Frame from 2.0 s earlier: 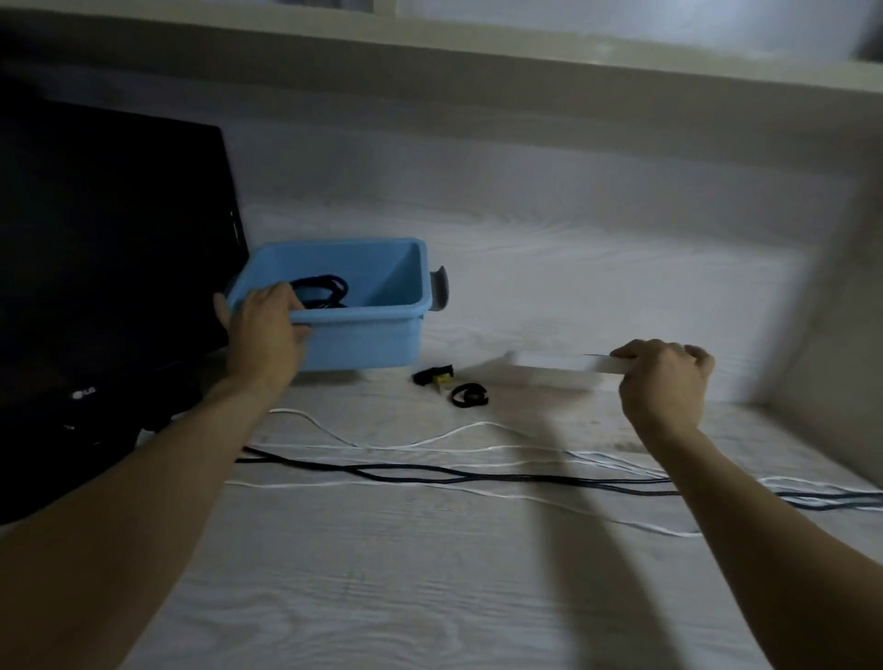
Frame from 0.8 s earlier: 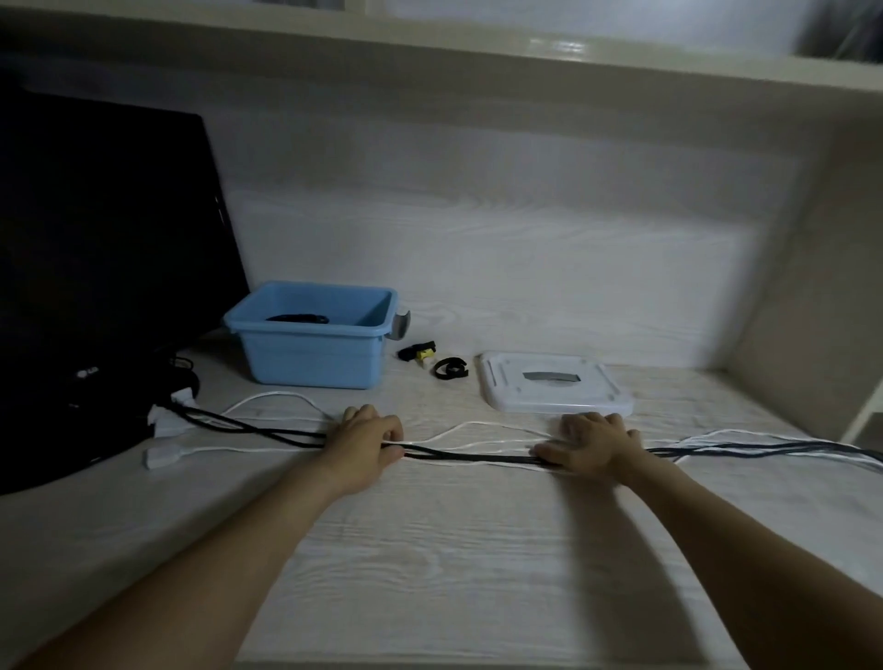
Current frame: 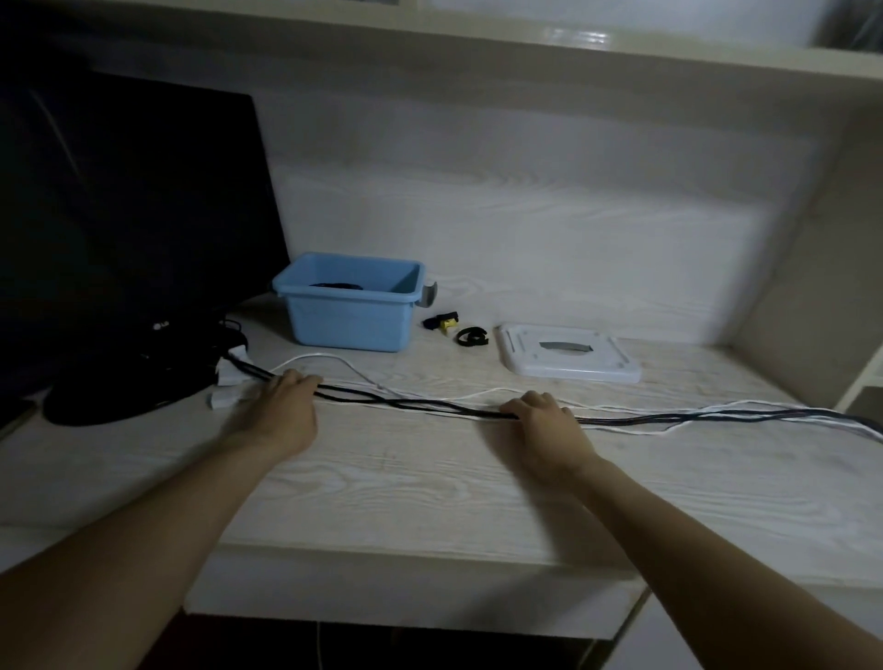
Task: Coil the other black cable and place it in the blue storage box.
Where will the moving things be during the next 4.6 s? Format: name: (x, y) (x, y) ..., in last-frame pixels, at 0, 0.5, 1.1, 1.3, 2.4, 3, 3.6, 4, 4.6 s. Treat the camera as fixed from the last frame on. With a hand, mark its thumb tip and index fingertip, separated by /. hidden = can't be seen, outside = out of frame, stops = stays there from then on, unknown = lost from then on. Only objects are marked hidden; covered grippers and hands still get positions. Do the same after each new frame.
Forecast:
black cable: (414, 402) (416, 387) (511, 319) (572, 346) (746, 574) outside outside outside outside
left hand: (307, 405)/(319, 377) (343, 372)/(344, 376) (349, 300)/(327, 318) (362, 307)/(321, 342) (590, 504)/(563, 534) outside outside outside outside
right hand: (519, 430)/(501, 404) (504, 412)/(498, 403) (664, 337)/(693, 374) (833, 368)/(845, 407) outside outside outside outside outside

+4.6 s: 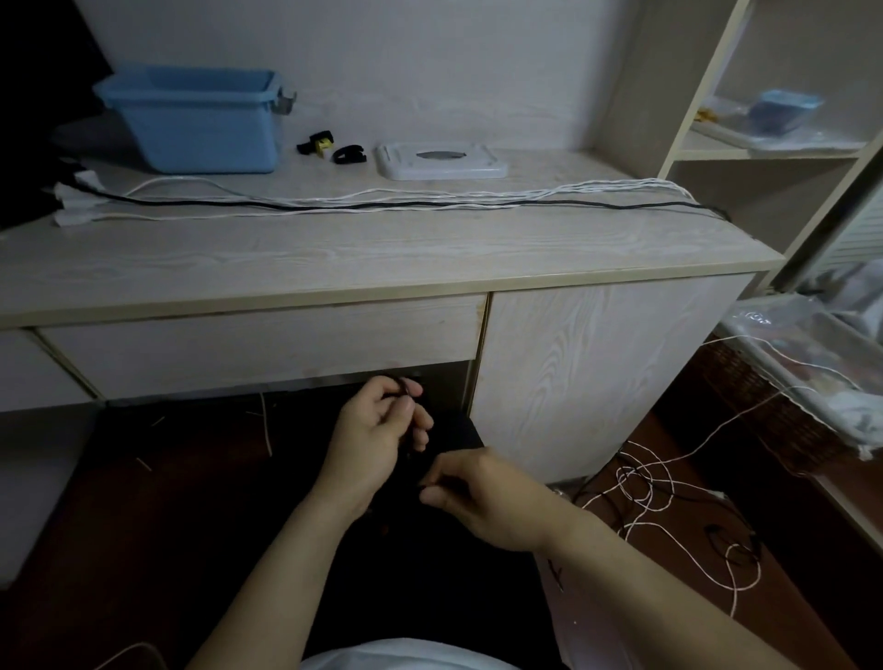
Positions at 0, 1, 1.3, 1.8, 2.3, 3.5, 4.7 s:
black cable: (408, 435) (445, 422) (426, 431) (349, 430) (437, 429) (426, 326) (372, 157)
left hand: (403, 400)/(419, 396) (436, 439)/(456, 453) (389, 401)/(392, 432) (278, 400)/(303, 402) (435, 422)/(450, 435) (434, 267)/(425, 299) (313, 89)/(364, 99)
right hand: (421, 488)/(419, 485) (502, 400)/(495, 411) (479, 417)/(480, 446) (471, 443)/(471, 452) (425, 465)/(433, 480) (443, 274)/(448, 285) (424, 262)/(426, 284)

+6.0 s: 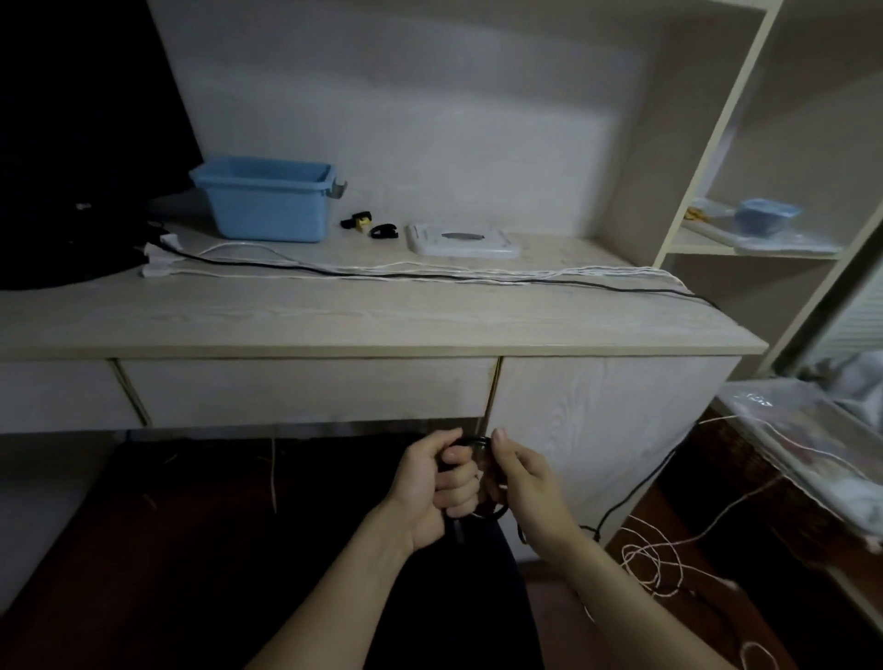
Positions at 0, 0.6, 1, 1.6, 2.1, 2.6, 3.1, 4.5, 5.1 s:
black cable: (483, 475) (395, 438) (400, 446) (364, 429) (402, 420) (463, 492) (448, 468) (349, 425) (446, 483)
left hand: (462, 431)/(448, 461) (355, 429)/(353, 457) (361, 427)/(369, 443) (318, 426)/(326, 445) (404, 406)/(420, 414) (462, 468)/(462, 504) (439, 437)/(409, 481) (317, 412)/(322, 419) (441, 449)/(449, 478)
right hand: (494, 429)/(473, 472) (480, 473)/(485, 480) (495, 445)/(491, 441) (503, 460)/(536, 484) (467, 507)/(477, 523) (479, 468)/(494, 498) (491, 462)/(506, 475) (487, 478)/(479, 485) (463, 513)/(470, 511)

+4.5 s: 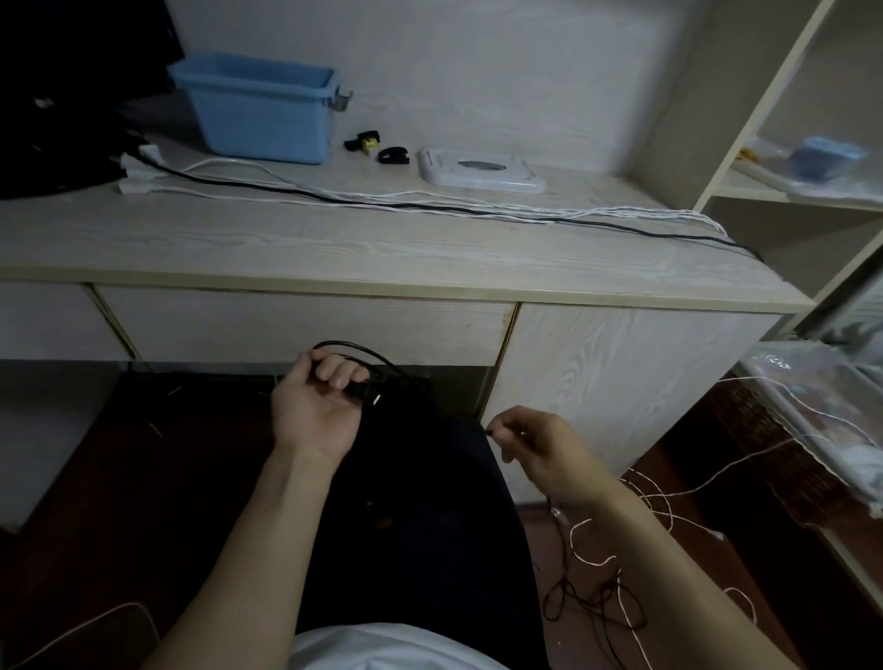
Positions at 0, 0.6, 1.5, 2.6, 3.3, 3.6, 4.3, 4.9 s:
black cable: (352, 366) (455, 433) (324, 372) (415, 440) (350, 391) (410, 413) (449, 449) (433, 428)
left hand: (317, 351)/(322, 358) (451, 397)/(458, 428) (293, 344)/(307, 370) (415, 401)/(383, 431) (307, 365)/(334, 375) (404, 383)/(407, 401) (436, 397)/(416, 447) (396, 392)/(387, 431)
right hand: (498, 429)/(490, 436) (472, 467)/(480, 465) (553, 421)/(573, 454) (566, 386)/(565, 399) (474, 456)/(475, 457) (443, 473)/(435, 464) (457, 409)/(440, 446) (484, 419)/(476, 434)

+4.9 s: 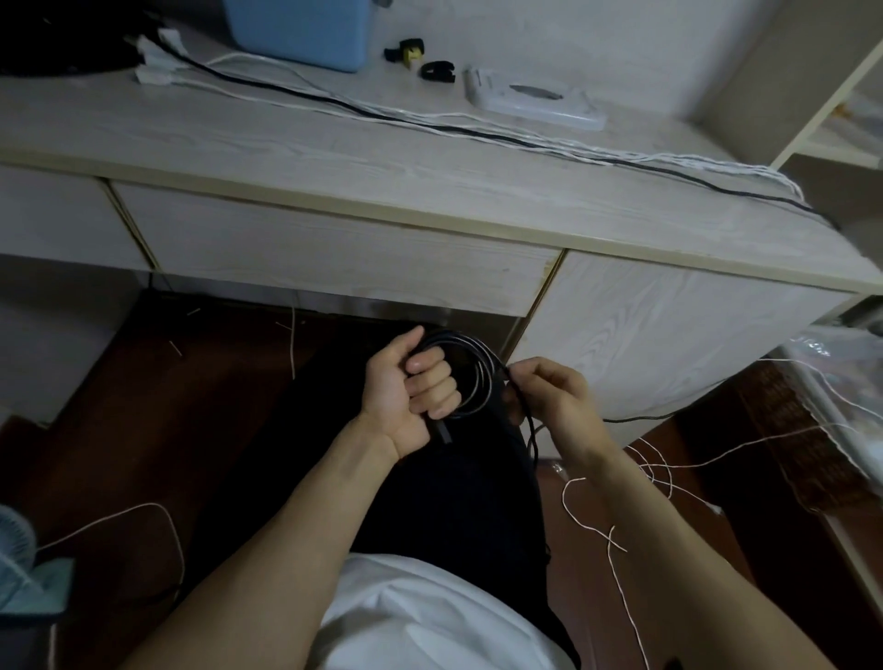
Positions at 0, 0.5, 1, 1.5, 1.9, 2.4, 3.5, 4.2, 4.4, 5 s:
black cable: (461, 373) (416, 316) (473, 242) (546, 37) (498, 16) (464, 193) (483, 287) (375, 298) (378, 303) (443, 353)
left hand: (426, 331)/(414, 370) (360, 292)/(380, 317) (449, 191)/(463, 231) outside outside (443, 111)/(434, 138) (497, 228)/(495, 277) (351, 268)/(358, 280) (353, 282)/(362, 292) (450, 317)/(441, 343)
right hand: (514, 369)/(504, 384) (514, 380)/(514, 407) (541, 291)/(547, 334) (632, 170)/(621, 227) (654, 164)/(626, 200) (642, 252)/(636, 291) (667, 321)/(624, 337) (757, 389)/(761, 403) (757, 404)/(755, 452) outside

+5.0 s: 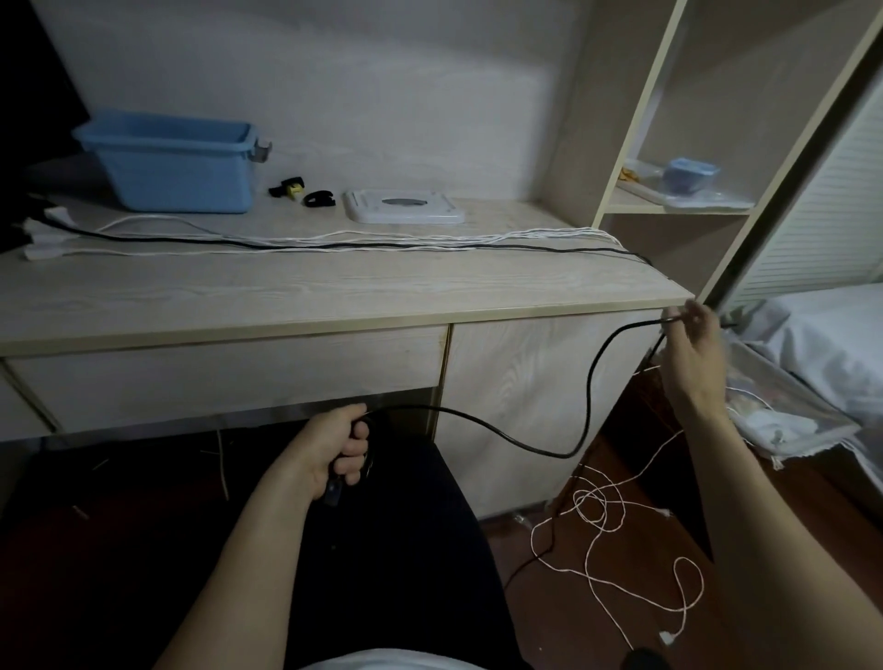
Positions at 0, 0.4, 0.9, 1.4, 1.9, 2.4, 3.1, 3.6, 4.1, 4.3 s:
black cable: (364, 439) (364, 439) (383, 446) (399, 430) (337, 405) (413, 440) (423, 392) (405, 237) (349, 127) (329, 104)
left hand: (365, 405)/(361, 431) (364, 408)/(359, 435) (380, 401)/(365, 432) (370, 376)/(352, 419) (306, 367)/(315, 378) (426, 431)/(421, 470) (412, 352)/(396, 387) (377, 195)/(364, 217) (331, 68)/(327, 87) (304, 37)/(302, 72)
right hand: (669, 303)/(680, 301) (658, 296)/(665, 317) (577, 416)/(575, 426) (431, 410)/(429, 415) (419, 464)/(417, 467) (406, 472)/(431, 457) (446, 367)/(424, 373) (412, 184)/(397, 202) (366, 76)/(352, 109) (357, 95)/(356, 100)

